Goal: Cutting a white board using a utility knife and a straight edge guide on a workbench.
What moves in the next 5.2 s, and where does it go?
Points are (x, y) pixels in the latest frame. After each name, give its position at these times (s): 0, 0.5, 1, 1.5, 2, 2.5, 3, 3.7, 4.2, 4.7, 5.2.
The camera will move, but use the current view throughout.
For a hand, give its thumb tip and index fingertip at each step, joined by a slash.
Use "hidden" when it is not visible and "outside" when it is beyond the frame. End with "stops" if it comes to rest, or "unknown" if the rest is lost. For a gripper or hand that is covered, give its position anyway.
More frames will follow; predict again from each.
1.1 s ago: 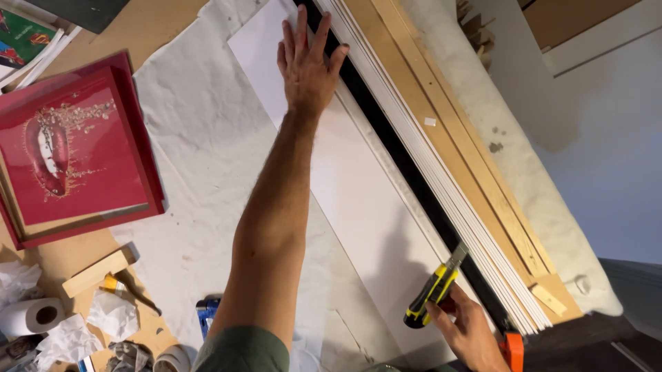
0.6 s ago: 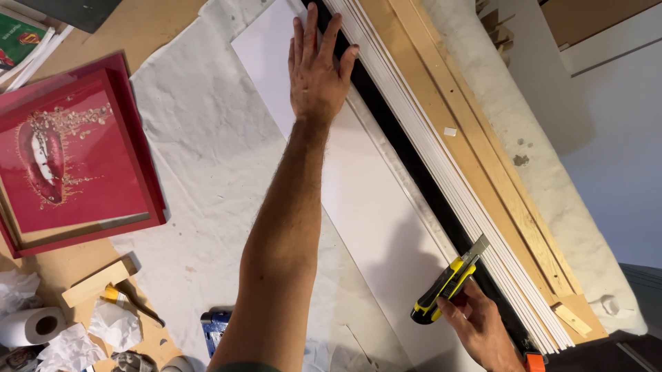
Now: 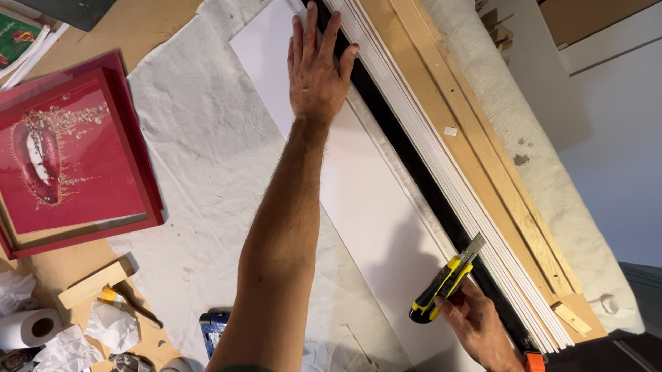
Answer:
yellow and black utility knife: (445, 281) (441, 280) (447, 275) (434, 102) (347, 1) hidden hidden (400, 100) (453, 180) (491, 247) (529, 306)
left hand: (356, 48)/(337, 15) (356, 49)/(337, 15) (355, 45)/(324, 13) (376, 68)/(323, 10) (377, 88)/(323, 8) (381, 84)/(323, 4) (378, 85)/(325, 15) (376, 84)/(341, 28) (374, 84)/(334, 27) (370, 86)/(324, 16) (366, 84)/(318, 13)
right hand: (439, 298)/(434, 293) (436, 299)/(431, 291) (444, 291)/(437, 269) (439, 133)/(448, 98) (352, 16)/outside (370, 22)/(371, 9) (398, 52)/(402, 50) (415, 124)/(404, 96) (475, 211)/(454, 175) (518, 281)/(494, 242) (559, 351)/(539, 306)

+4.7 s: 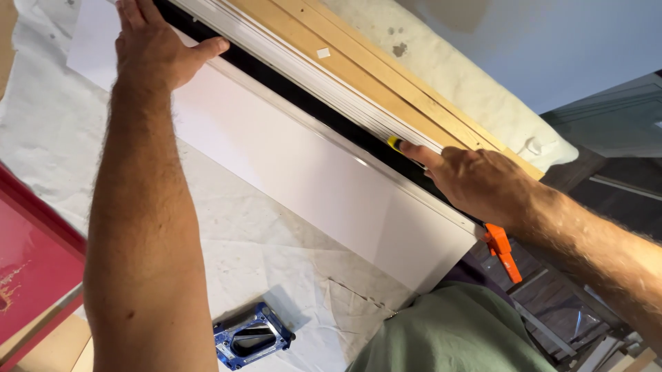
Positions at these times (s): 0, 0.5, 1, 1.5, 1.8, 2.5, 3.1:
yellow and black utility knife: (401, 147) (456, 183) (491, 212) (546, 259) (595, 316) (356, 310) (356, 310)
bunch of thin white board strips: (316, 81) (316, 81) (316, 81) (316, 81) (316, 81) (360, 137) (348, 111)
left hand: (226, 44)/outside (224, 45)/outside (221, 47)/outside (223, 44)/outside (213, 42)/outside (358, 312)/(323, 298) (384, 346)/(345, 344)
right hand: (442, 166)/(408, 141) (502, 209)/(468, 180) (557, 237)/(505, 212) (581, 287)/(554, 257) (607, 338)/(618, 335) (476, 205)/(492, 185) (428, 173)/(462, 150)

